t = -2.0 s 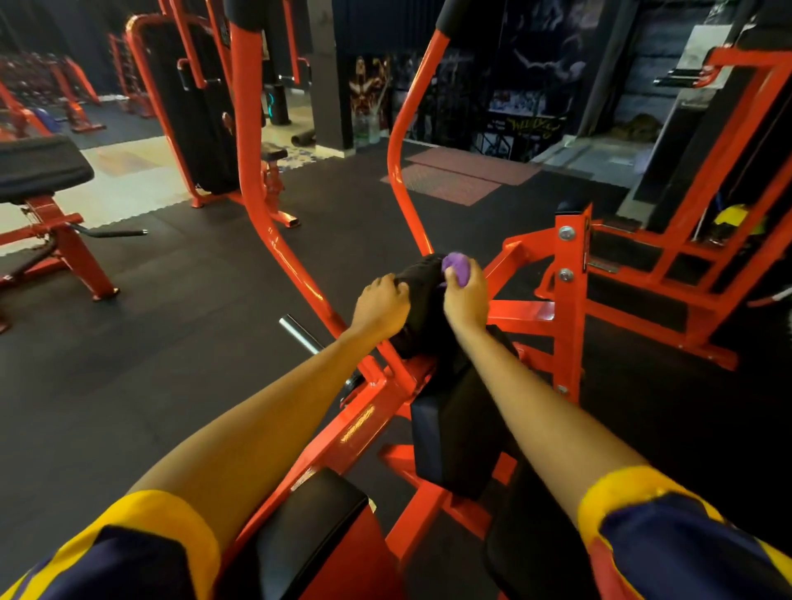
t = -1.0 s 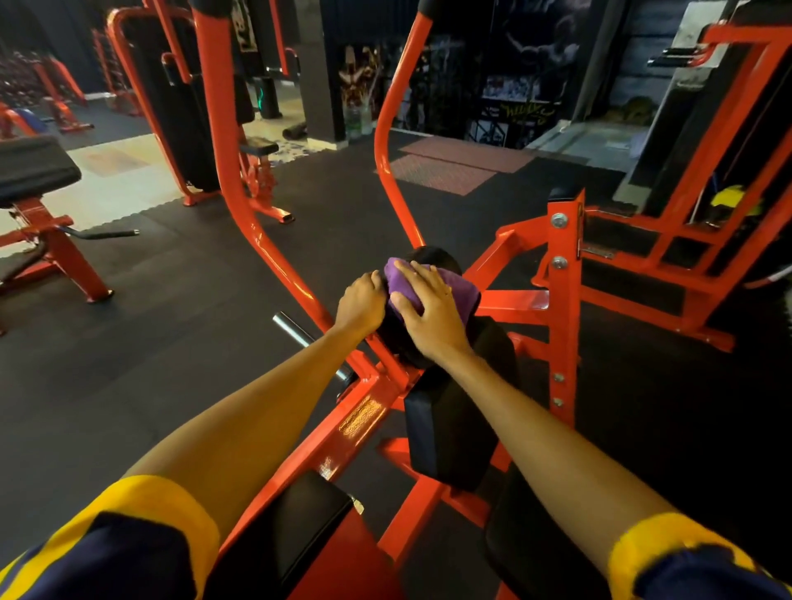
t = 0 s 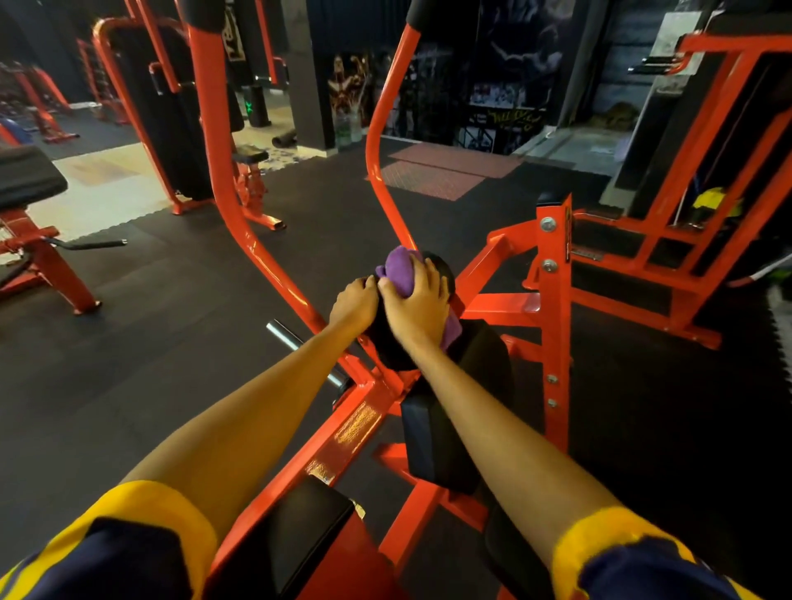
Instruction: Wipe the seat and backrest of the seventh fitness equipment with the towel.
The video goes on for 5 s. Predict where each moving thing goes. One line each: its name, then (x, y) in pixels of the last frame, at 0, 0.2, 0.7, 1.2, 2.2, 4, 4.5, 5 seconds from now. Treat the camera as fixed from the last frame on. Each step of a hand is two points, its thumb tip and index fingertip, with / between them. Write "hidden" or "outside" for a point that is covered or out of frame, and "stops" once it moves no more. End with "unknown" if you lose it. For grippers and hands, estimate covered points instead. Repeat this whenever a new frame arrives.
purple and black towel: (406, 277) (416, 269) (414, 283) (407, 284) (420, 255) (416, 265) (420, 315) (457, 366)
left hand: (371, 277)/(374, 285) (377, 280)/(378, 287) (374, 278)/(374, 288) (370, 276)/(372, 289) (365, 279)/(364, 293) (361, 295)/(363, 315) unknown
right hand: (389, 280)/(415, 260) (403, 280)/(430, 259) (399, 292)/(431, 273) (395, 293)/(424, 272) (409, 262)/(431, 247) (403, 274)/(426, 259) (414, 324)/(422, 300) (452, 372)/(455, 336)

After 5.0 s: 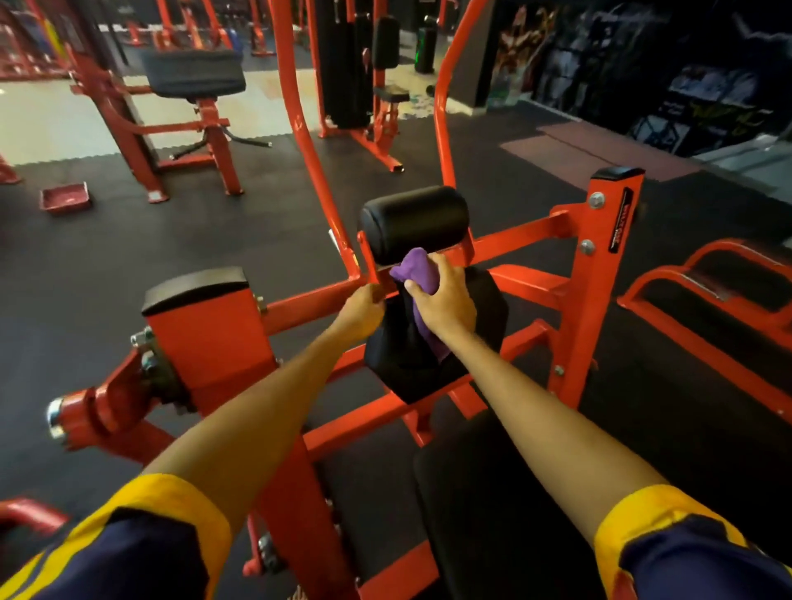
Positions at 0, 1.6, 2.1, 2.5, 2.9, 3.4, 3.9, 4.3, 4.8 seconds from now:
purple and black towel: (418, 280) (431, 287) (439, 280) (453, 285) (456, 281) (473, 282) (497, 273) (489, 260) (481, 270)
left hand: (385, 301)/(392, 294) (390, 321)/(386, 303) (403, 305)/(407, 291) (428, 308)/(428, 280) unknown
right hand: (410, 280)/(429, 256) (422, 288)/(434, 285) (435, 281)/(447, 280) (438, 284)/(453, 273) (443, 279)/(460, 270) (461, 280)/(484, 273) (490, 265)/(491, 272) (484, 261)/(480, 261) (468, 272)/(477, 264)

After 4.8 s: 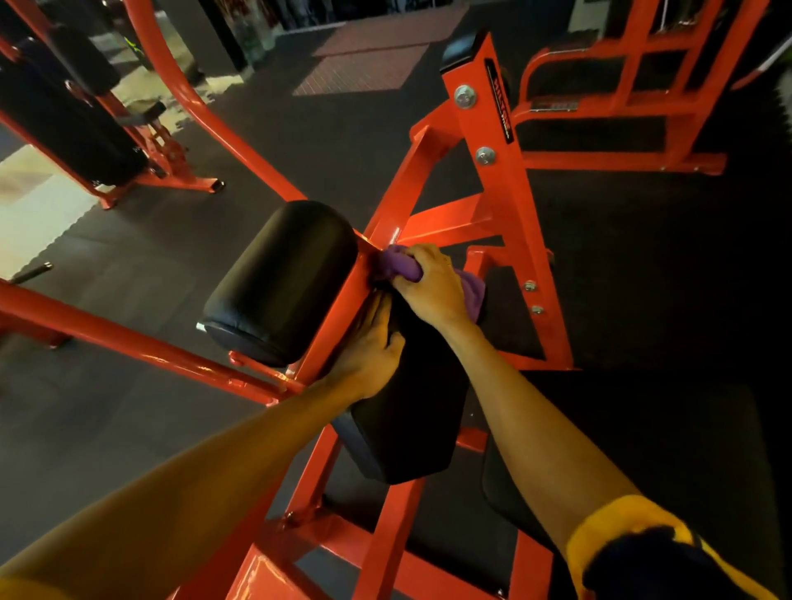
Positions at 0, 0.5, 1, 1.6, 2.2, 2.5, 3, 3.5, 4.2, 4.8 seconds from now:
purple and black towel: (407, 267) (426, 260) (429, 322) (424, 422) (412, 454) (418, 467) (449, 434) (470, 431) (453, 407) (451, 396)
left hand: (393, 330)/(380, 285) (392, 326)/(382, 285) (384, 341)/(376, 307) (376, 355)/(375, 327) (379, 361)/(375, 327) (380, 365)/(377, 329) (385, 371)/(377, 331) (413, 363)/(413, 312) stops
right hand: (395, 281)/(397, 263) (413, 264)/(428, 255) (410, 322)/(436, 305) (399, 433)/(428, 395) (368, 471)/(351, 446) (392, 493)/(372, 480) (442, 428)/(458, 416) (457, 419)/(465, 424) (441, 399)/(465, 387) (428, 394)/(456, 365)

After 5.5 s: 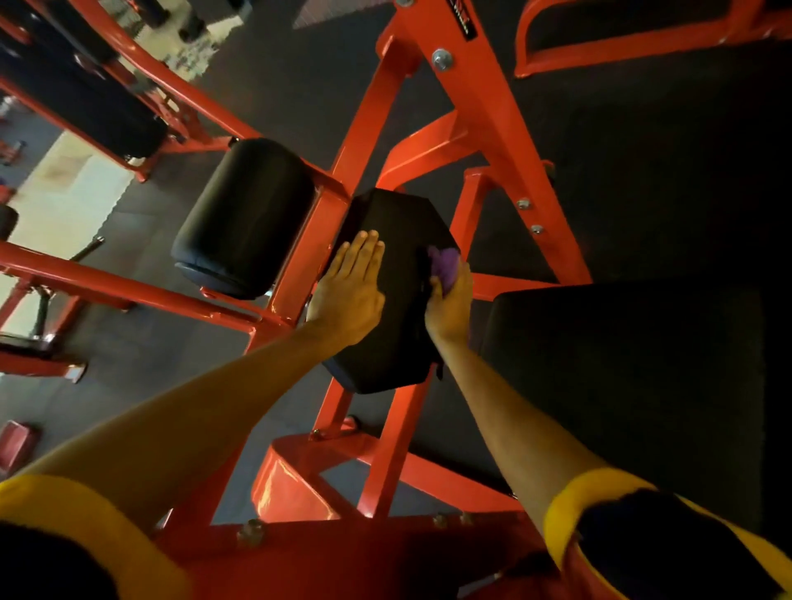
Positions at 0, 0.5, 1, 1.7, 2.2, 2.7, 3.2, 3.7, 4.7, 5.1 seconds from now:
purple and black towel: (443, 270) (451, 252) (454, 219) (428, 195) (453, 236) (450, 254) (453, 276) (451, 312) (423, 364) (408, 392)
left hand: (375, 288)/(372, 239) (403, 256)/(395, 210) (409, 253)/(398, 209) (408, 252)/(399, 208) (408, 252)/(399, 208) (412, 252)/(399, 208) (408, 255)/(397, 211) (379, 279)/(357, 237) (353, 358)/(322, 324) (366, 365)/(360, 367)
right hand: (431, 277)/(448, 262) (442, 255)/(451, 244) (439, 213)/(447, 218) (419, 184)/(421, 191) (438, 234)/(459, 235) (430, 260)/(457, 258) (429, 281)/(456, 284) (435, 312)/(455, 320) unknown

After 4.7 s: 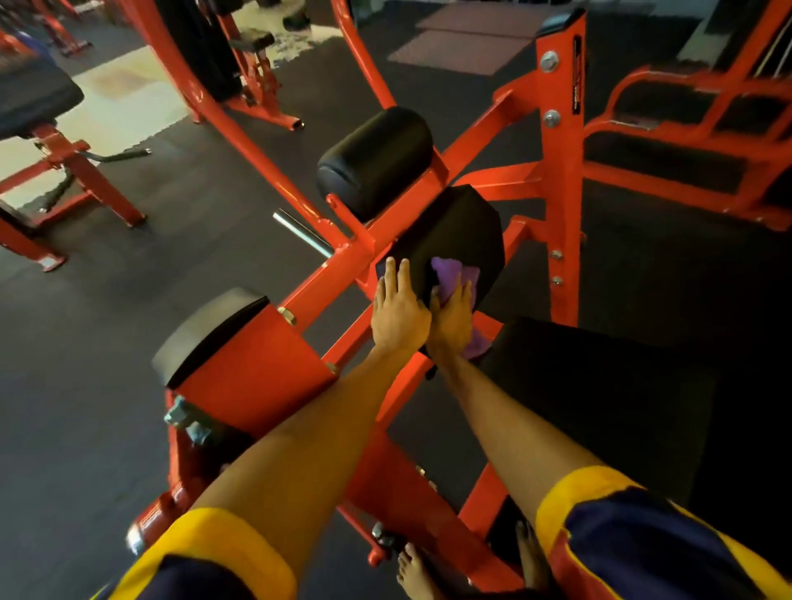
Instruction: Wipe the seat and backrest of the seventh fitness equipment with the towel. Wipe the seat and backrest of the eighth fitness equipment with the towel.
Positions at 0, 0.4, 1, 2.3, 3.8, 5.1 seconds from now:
purple and black towel: (463, 324) (452, 335) (578, 403) hidden outside outside
left hand: (417, 294)/(402, 261) (434, 298)/(416, 306) (552, 363)/(561, 337) unknown

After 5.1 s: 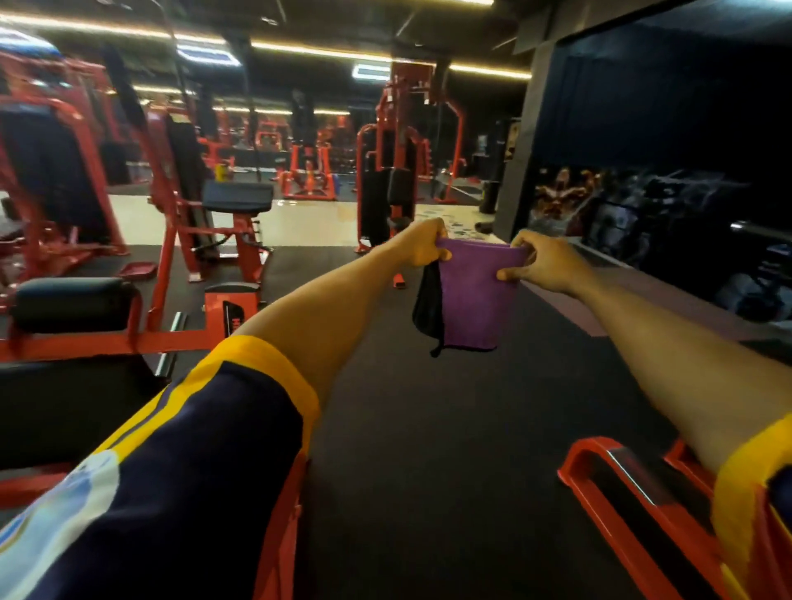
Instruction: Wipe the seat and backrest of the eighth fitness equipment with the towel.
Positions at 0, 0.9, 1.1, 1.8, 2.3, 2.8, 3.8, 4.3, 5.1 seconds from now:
purple and black towel: (468, 294) (420, 232) (415, 226) (404, 203) (406, 188) (405, 182) (401, 182) (401, 196) (400, 214)
left hand: (445, 254)/(439, 241) (401, 207)/(399, 200) (397, 202)/(399, 196) (395, 186)/(396, 181) (397, 172)/(397, 168) (396, 169)/(397, 166) (395, 174)/(396, 177) (400, 191)/(397, 193) (396, 213)/(394, 214)
right hand: (492, 277)/(510, 257) (438, 217)/(439, 205) (432, 211)/(430, 201) (419, 193)/(418, 189) (417, 181)/(419, 176) (416, 173)/(416, 171) (407, 178)/(407, 179) (402, 193)/(404, 194) (406, 211)/(407, 214)

